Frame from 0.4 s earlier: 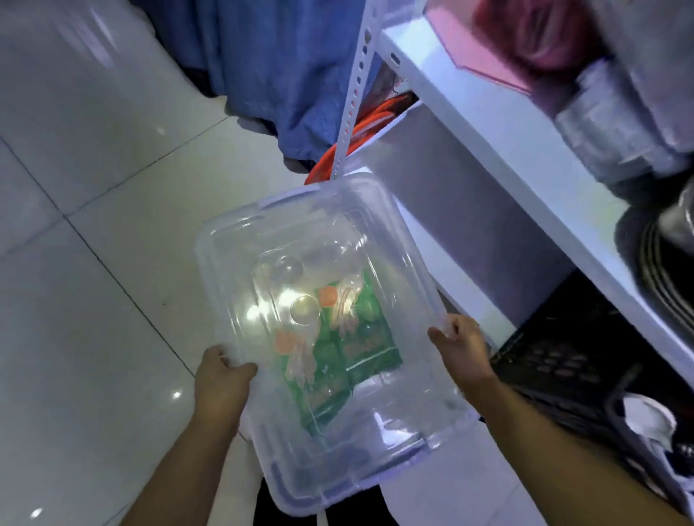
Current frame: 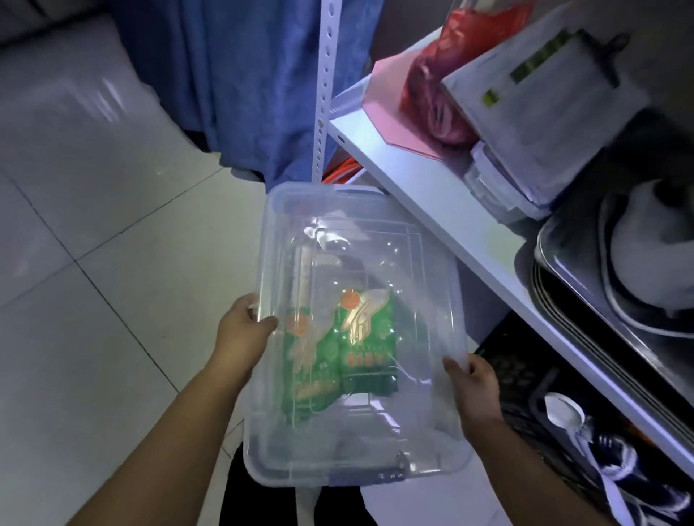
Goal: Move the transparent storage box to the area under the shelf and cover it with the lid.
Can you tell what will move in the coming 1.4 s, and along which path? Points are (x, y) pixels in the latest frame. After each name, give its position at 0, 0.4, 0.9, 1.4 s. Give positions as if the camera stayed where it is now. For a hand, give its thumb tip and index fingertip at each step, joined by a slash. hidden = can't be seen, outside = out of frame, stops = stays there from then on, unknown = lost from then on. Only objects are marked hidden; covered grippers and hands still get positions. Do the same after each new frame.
transparent lidded storage box with green packets: (358, 336) (374, 295) (374, 240) (393, 222)
left hand: (273, 318)/(266, 297) (307, 264)/(306, 239) (308, 269)/(304, 269) (339, 234)/(340, 228)
right hand: (446, 362)/(451, 376) (444, 343)/(445, 355) (437, 292)/(435, 293) (426, 294)/(426, 296)

